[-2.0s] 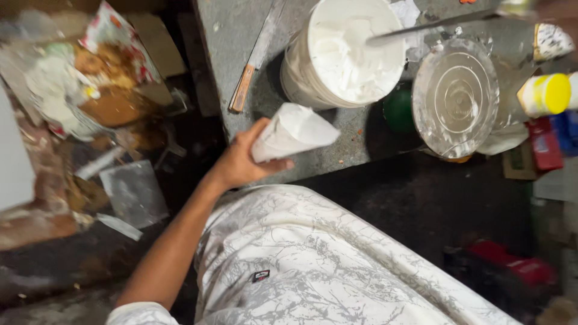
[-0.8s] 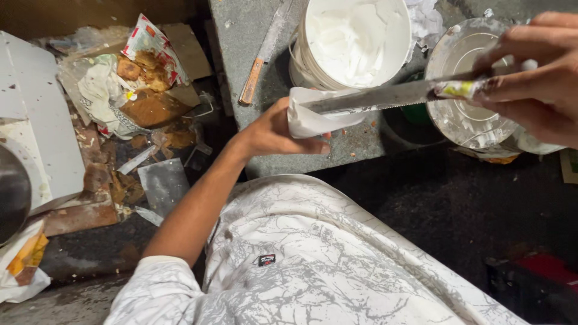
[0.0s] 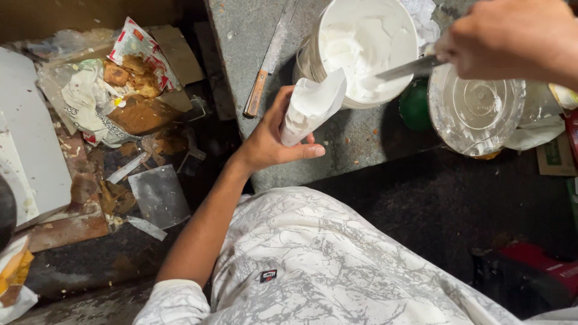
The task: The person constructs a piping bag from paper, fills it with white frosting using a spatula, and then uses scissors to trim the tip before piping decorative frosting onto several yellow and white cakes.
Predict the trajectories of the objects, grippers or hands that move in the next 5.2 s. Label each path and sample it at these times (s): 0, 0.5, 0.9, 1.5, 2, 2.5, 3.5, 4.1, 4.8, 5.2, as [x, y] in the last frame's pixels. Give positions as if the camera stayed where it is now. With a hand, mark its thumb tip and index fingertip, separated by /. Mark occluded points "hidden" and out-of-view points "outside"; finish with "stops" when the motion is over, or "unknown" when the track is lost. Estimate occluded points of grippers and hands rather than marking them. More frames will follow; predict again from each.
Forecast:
white paper piping bag: [310, 108] [302, 118] [332, 123] [348, 138] [338, 129] [369, 150] [375, 272] [414, 268] [506, 199] [571, 130]
long metal spatula with green handle: [424, 65] [439, 87] [421, 115] [420, 120] [438, 76] [402, 91] stops
left hand: [321, 154]/[315, 95] [311, 156]/[305, 105] [331, 167]/[339, 111] [335, 189]/[366, 121] [325, 183]/[354, 115] [360, 183]/[369, 140] [359, 286]/[374, 253] [413, 294]/[428, 266] [512, 227]/[510, 195] [555, 169]/[559, 110]
right hand: [468, 50]/[473, 57] [480, 95]/[466, 91] [501, 131]/[501, 119] [490, 129]/[490, 125] [480, 115]/[476, 115] [397, 169]/[397, 137] [390, 290]/[400, 277] [434, 289]/[430, 280] [522, 205]/[531, 199] outside

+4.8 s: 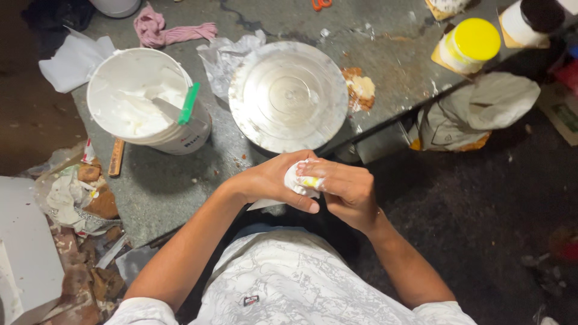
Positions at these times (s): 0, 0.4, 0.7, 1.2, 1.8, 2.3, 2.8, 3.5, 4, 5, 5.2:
white paper piping bag: [298, 183] [307, 95] [340, 71] [389, 30] [401, 26] [355, 54] [328, 72] [316, 89] [288, 117] [288, 160] [296, 159]
orange-handled scissors: [322, 4] [322, 4] [322, 4] [322, 4] [322, 4] [322, 4] outside [331, 11] [331, 73] [317, 144] [320, 143]
left hand: [312, 212]/[321, 178] [331, 137]/[313, 80] [332, 92]/[304, 55] [381, 36]/[383, 60] [389, 31]/[383, 47] [331, 49]/[342, 71] [312, 45]/[327, 53] [307, 55]/[314, 70] [286, 79]/[292, 78] [284, 127]/[287, 122] [295, 123]/[299, 119]
right hand: [322, 185]/[308, 176] [326, 93]/[329, 63] [358, 37]/[342, 35] outside outside [362, 88]/[355, 77] outside [325, 13]/[331, 6] [351, 76]/[333, 67] [331, 165]/[310, 127] [335, 166]/[316, 125]

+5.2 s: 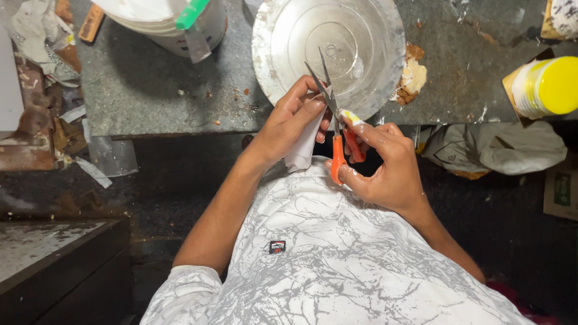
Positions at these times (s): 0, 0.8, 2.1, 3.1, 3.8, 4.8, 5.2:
white paper piping bag: [303, 142] [353, 147] [378, 137] [380, 123] [365, 141] [372, 158] [369, 159]
orange-handled scissors: [338, 128] [425, 143] [451, 135] [417, 107] [429, 163] [442, 180] [441, 181]
left hand: [323, 102]/[330, 97] [404, 114]/[398, 76] [423, 115]/[410, 51] [417, 84]/[420, 55] [414, 133]/[410, 74] [420, 154]/[417, 94] [417, 154]/[415, 94]
right hand: [341, 171]/[346, 117] [439, 176]/[420, 133] [482, 161]/[443, 128] [391, 148]/[423, 105] [441, 198]/[419, 153] [459, 215]/[429, 175] [460, 217]/[427, 176]

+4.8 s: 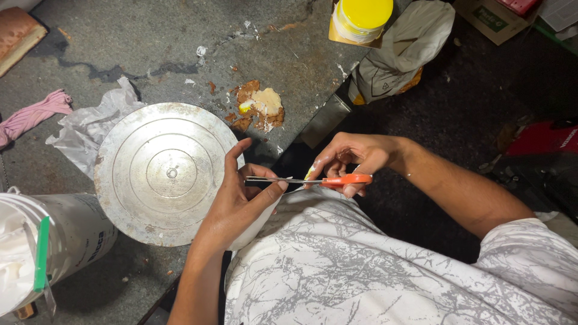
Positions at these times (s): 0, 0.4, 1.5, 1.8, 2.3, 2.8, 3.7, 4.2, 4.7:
white paper piping bag: [256, 221] [256, 223] [256, 226] [256, 227] [260, 231] [258, 230] [242, 221] [223, 210] [229, 213]
orange-handled scissors: [320, 181] [319, 183] [324, 180] [323, 180] [327, 182] [326, 181] [285, 179] [228, 187] [256, 179]
left hand: [281, 187]/[246, 143] [280, 188]/[246, 143] [282, 192]/[250, 139] [280, 191]/[249, 140] [286, 195]/[246, 140] [286, 195]/[244, 138] [255, 185]/[219, 141] [204, 173]/[194, 142] [225, 175]/[201, 141]
right hand: [349, 200]/[310, 185] [351, 201]/[310, 187] [366, 181]/[320, 178] [365, 185]/[320, 179] [372, 185]/[319, 169] [370, 187]/[314, 167] [328, 190]/[280, 179] [251, 214]/[222, 174] [285, 202]/[253, 170]

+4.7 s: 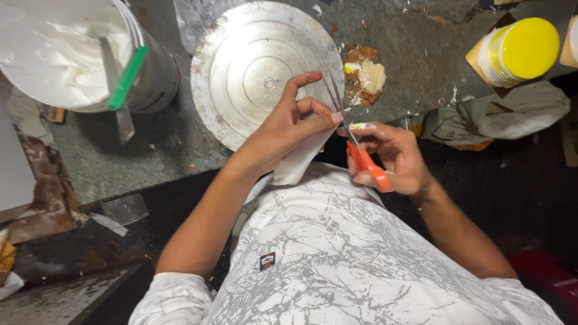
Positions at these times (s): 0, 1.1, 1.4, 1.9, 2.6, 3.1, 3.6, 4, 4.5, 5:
white paper piping bag: [303, 155] [315, 185] [318, 182] [341, 136] [432, 86] [424, 143] [420, 217] [468, 162] [549, 94] [513, 88]
orange-handled scissors: [355, 143] [405, 178] [413, 161] [408, 69] [402, 65] stops
left hand: [333, 121]/[318, 74] [364, 167]/[355, 99] [364, 164]/[351, 98] [361, 113]/[368, 109] [443, 89]/[426, 89] [411, 161]/[408, 134] [427, 225]/[417, 194] [469, 179]/[454, 137] [515, 123]/[500, 115] [484, 110]/[479, 107]
right hand: [360, 179]/[350, 133] [439, 209]/[402, 165] [439, 192]/[402, 155] [392, 81]/[399, 79] [444, 78]/[400, 80] [432, 134]/[436, 115] [443, 189]/[427, 190] [508, 123]/[476, 145] outside [571, 40]/[544, 49]

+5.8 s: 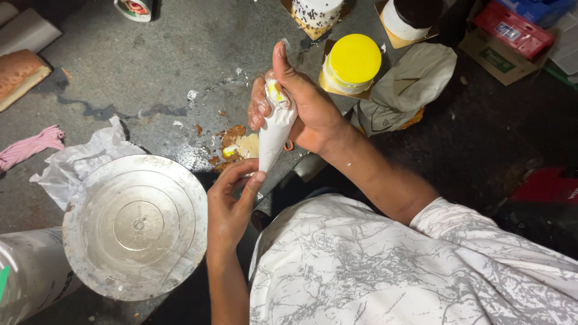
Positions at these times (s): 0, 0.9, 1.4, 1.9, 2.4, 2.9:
white paper piping bag: [275, 131] [284, 120] [293, 106] [356, 44] [330, 61] [222, 104]
left hand: [262, 176]/[261, 165] [206, 212]/[206, 201] [200, 216]/[202, 209] [292, 135]/[289, 131] [334, 94]/[313, 83] [257, 136]/[229, 119]
right hand: [285, 49]/[274, 96] [304, 52]/[294, 91] [306, 41]/[303, 71] outside/[372, 6] [333, 4]/[336, 38] [197, 44]/[191, 92]

